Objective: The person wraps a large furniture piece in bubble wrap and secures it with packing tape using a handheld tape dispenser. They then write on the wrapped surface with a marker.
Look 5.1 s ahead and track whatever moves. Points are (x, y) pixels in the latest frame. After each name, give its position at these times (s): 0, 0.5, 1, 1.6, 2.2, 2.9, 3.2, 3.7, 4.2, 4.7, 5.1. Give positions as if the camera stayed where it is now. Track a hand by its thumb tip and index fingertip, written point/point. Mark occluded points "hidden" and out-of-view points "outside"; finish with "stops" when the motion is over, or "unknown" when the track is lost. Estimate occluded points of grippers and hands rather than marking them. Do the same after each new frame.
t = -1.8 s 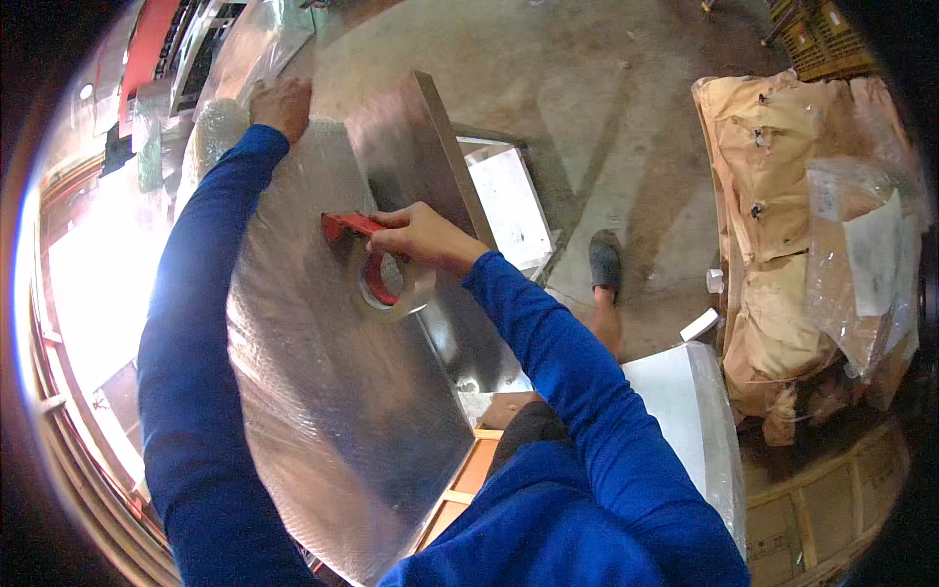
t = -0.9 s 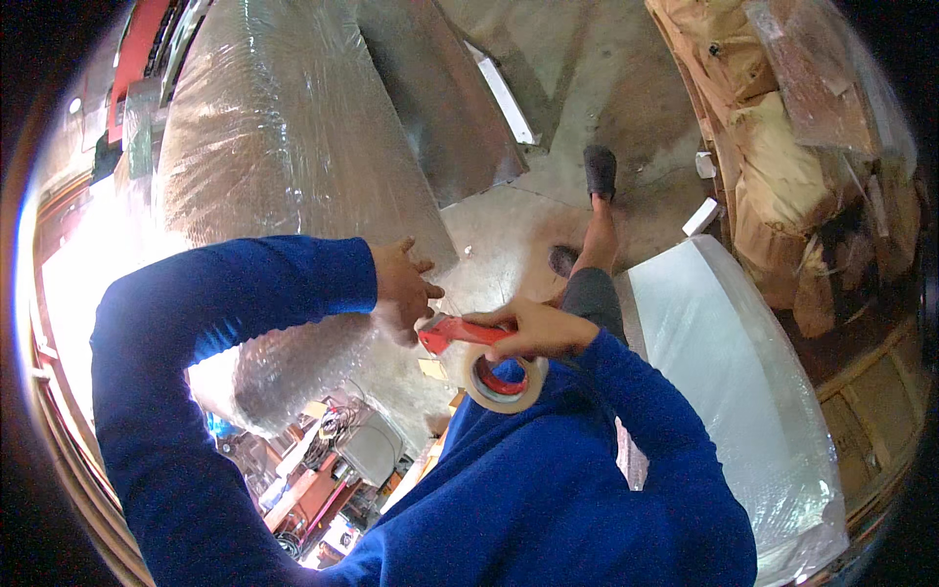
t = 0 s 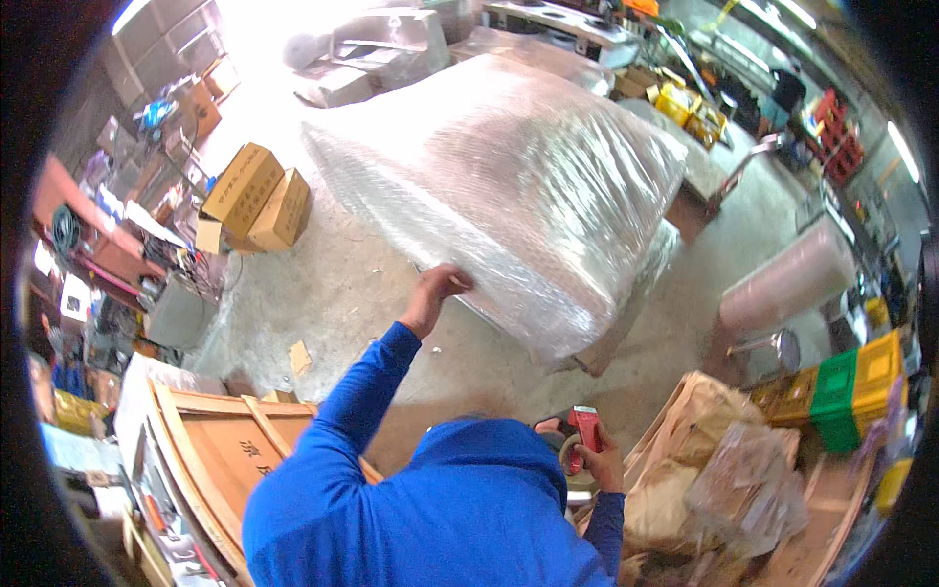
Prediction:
red tape dispenser with clear tape roll: (578, 442) (577, 414) (482, 380) (369, 312) (385, 252) (389, 268) (410, 276) (427, 262) (372, 298) (376, 314) (384, 323)
left hand: (462, 289)/(480, 292) (447, 252)/(456, 258) (456, 350)/(475, 371) (372, 281)/(381, 289) (381, 148)/(388, 141) (404, 243)/(407, 241) (402, 230)/(409, 230) (389, 270)/(408, 264) (407, 260)/(406, 285) (395, 295)/(407, 300) (414, 286)/(420, 288)
right hand: (578, 449)/(595, 425) (572, 428)/(579, 396) (482, 408)/(489, 361) (358, 337)/(378, 300) (368, 263)/(394, 255) (373, 278)/(399, 269) (386, 288)/(420, 282) (400, 267)/(432, 264) (355, 308)/(387, 298) (356, 328)/(385, 315) (369, 335)/(397, 327)

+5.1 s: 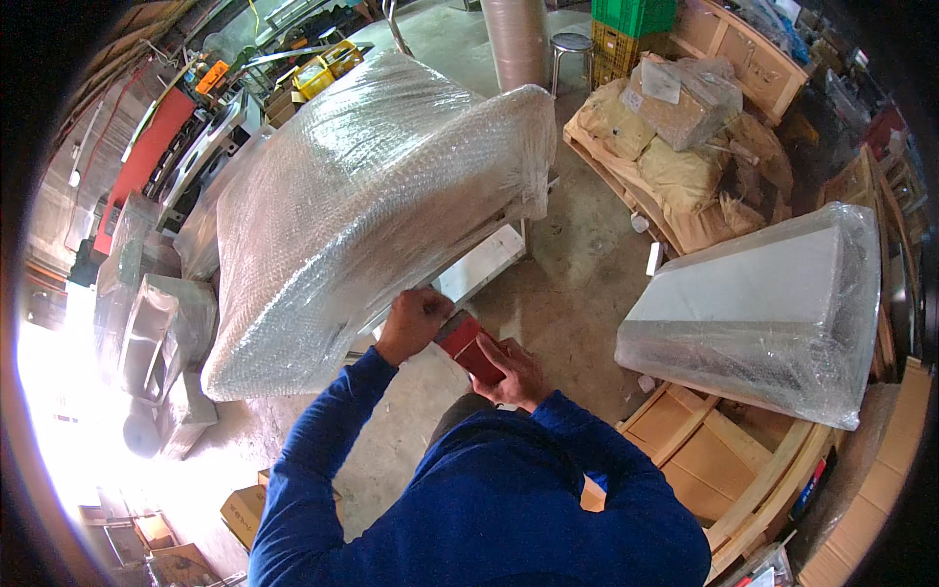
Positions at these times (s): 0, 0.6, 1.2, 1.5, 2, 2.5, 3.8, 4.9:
red tape dispenser with clear tape roll: (472, 349) (457, 259) (474, 290) (461, 282) (500, 306) (506, 329) (559, 299) (370, 338)
left hand: (443, 301)/(444, 298) (412, 158)/(424, 128) (436, 275)/(432, 270) (433, 268)/(432, 261) (461, 271)/(462, 254) (490, 303)/(498, 305) (570, 266)/(567, 269) (410, 264)/(429, 251)
right hand: (480, 375)/(482, 330) (457, 295)/(470, 243) (472, 325)/(484, 279) (462, 313)/(473, 274) (460, 304)/(464, 290) (505, 361)/(521, 314) (537, 321)/(574, 303) (371, 343)/(377, 328)

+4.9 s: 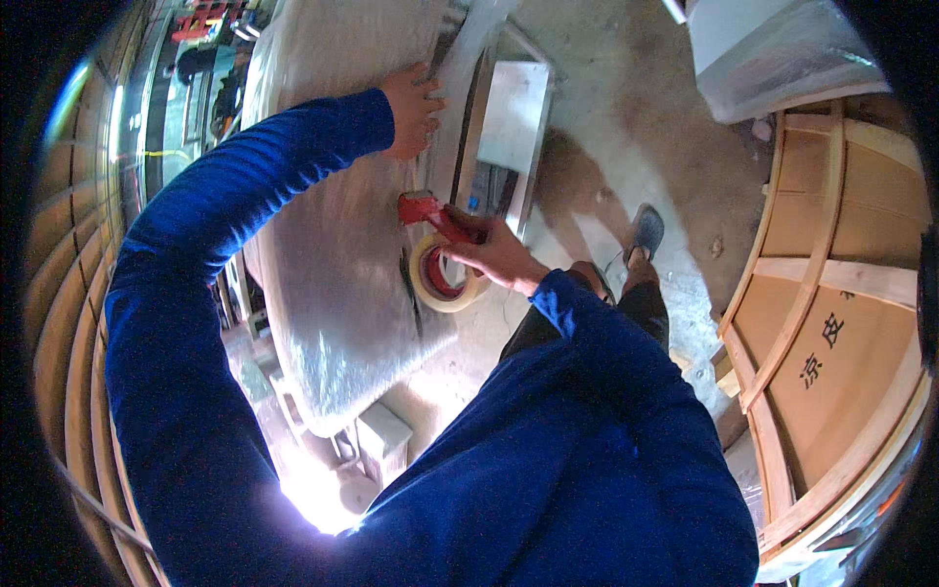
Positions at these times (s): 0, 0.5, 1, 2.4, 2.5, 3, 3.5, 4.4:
red tape dispenser with clear tape roll: (439, 249) (442, 412) (422, 432) (590, 147) (602, 137) (550, 111) (688, 208) (638, 180)
left hand: (421, 146)/(432, 122) (411, 360)/(415, 334) (410, 379)/(418, 354) (558, 67)/(552, 81) (559, 48)/(554, 62) (718, 135)/(709, 125) (613, 39)/(587, 49) outside/(598, 20)
right hand: (441, 252)/(441, 234) (445, 415)/(434, 389) (424, 440)/(422, 423) (588, 217)/(624, 114) (590, 214)/(629, 108) (557, 184)/(562, 135) (661, 268)/(742, 210) (690, 188)/(675, 142)

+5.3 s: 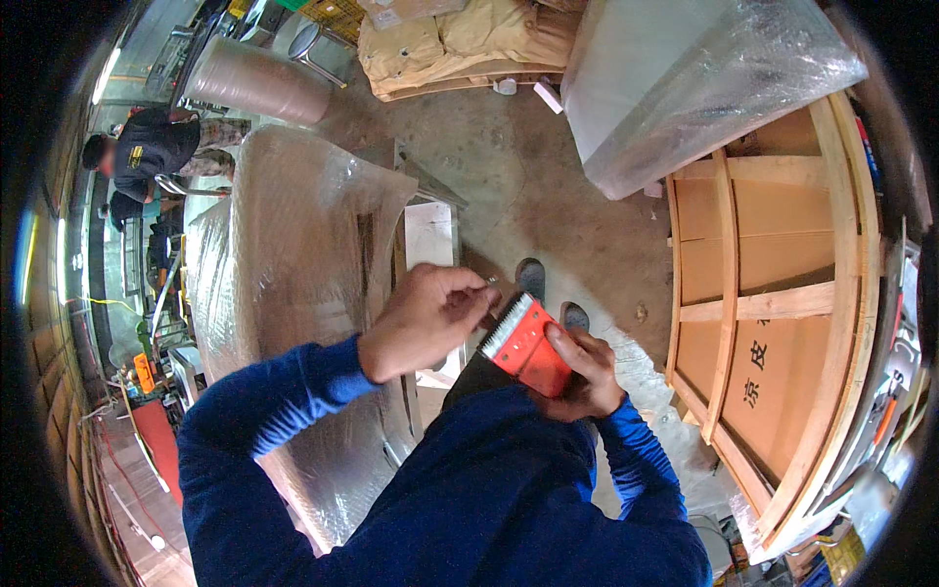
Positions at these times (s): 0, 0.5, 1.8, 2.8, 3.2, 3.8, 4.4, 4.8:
red tape dispenser with clear tape roll: (525, 346) (381, 289) (436, 551) (482, 441) (479, 343) (392, 285) (417, 433) (452, 513)
left hand: (491, 294)/(489, 301) (341, 132)/(334, 128) (396, 537)/(406, 514) (438, 400)/(447, 396) (448, 305)/(453, 304) (370, 159)/(365, 153) (373, 328)/(375, 292) (392, 459)/(393, 435)
right hand: (535, 392)/(547, 323) (391, 285)/(391, 256) (439, 555)/(422, 535) (500, 471)/(494, 424) (486, 393)/(500, 324) (397, 280)/(393, 257) (421, 429)/(412, 407) (457, 519)/(441, 494)

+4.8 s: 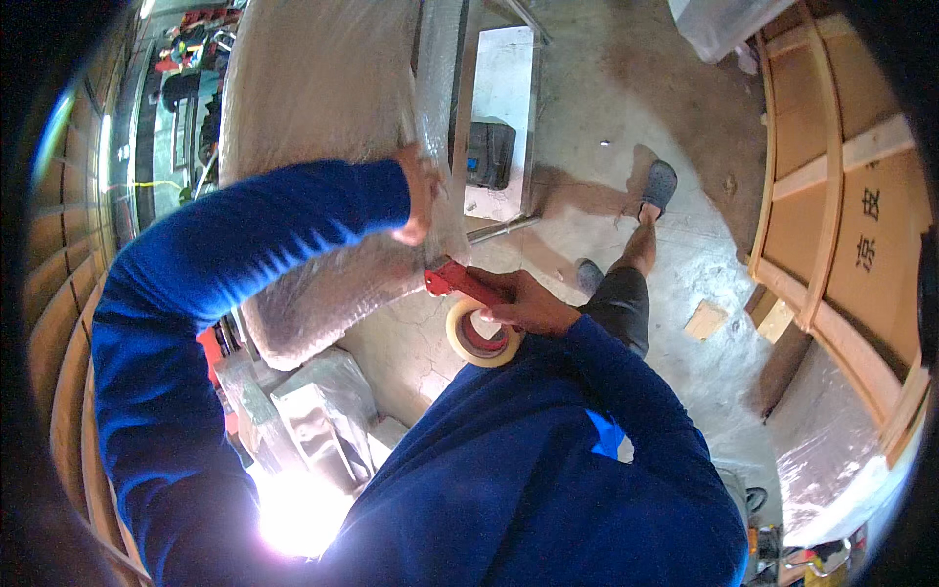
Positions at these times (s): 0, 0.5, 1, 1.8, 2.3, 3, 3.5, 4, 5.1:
red tape dispenser with clear tape roll: (474, 311) (448, 342) (395, 327) (671, 135) outside outside outside outside outside
left hand: (408, 223)/(418, 197) (462, 391)/(467, 364) (461, 302)/(449, 287) (489, 173)/(463, 179) (491, 65)/(472, 76) (527, 44)/(523, 64) outside/(622, 4) outside outside
right hand: (479, 317)/(463, 280) (456, 361)/(447, 311) (429, 363)/(430, 331) (690, 199)/(686, 141) (694, 34)/outside outside outside outside outside

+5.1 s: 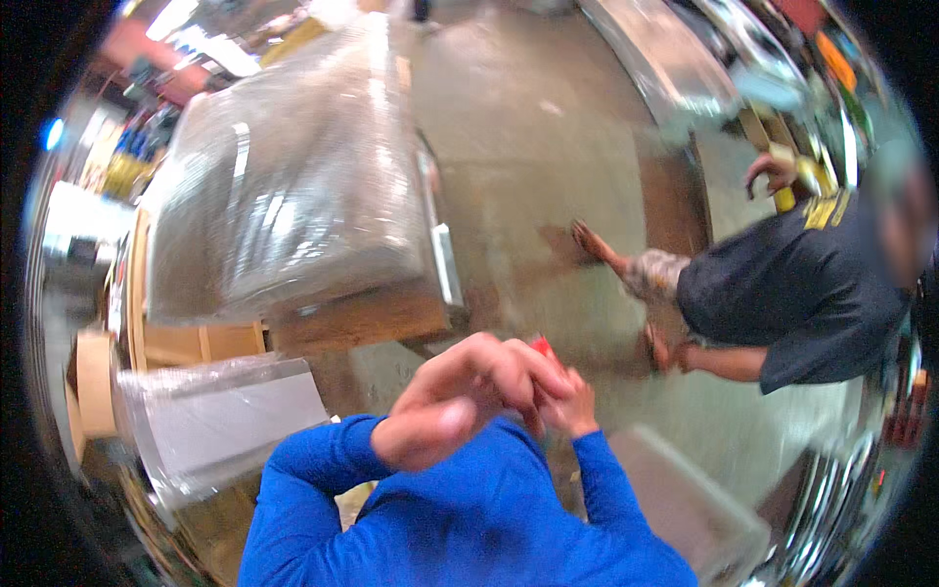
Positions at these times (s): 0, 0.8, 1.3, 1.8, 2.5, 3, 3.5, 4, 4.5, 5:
red tape dispenser with clear tape roll: (544, 355) (260, 391) (220, 363) (187, 288) (122, 259) stops
left hand: (455, 411)/(514, 396) (242, 448)/(250, 440) (189, 393)/(195, 389) (167, 332)/(170, 330) (128, 303)/(130, 302) (137, 305)/(138, 308) (137, 304)/(137, 306) (136, 304)/(137, 306) stops
right hand: (537, 395)/(549, 351) (259, 399)/(256, 354) (216, 372)/(221, 339) (188, 301)/(187, 267) (126, 253)/(120, 261) (125, 255)/(117, 261) (134, 234)/(129, 242) (128, 242)/(122, 247) (135, 236)/(135, 235) (133, 250)/(134, 248)

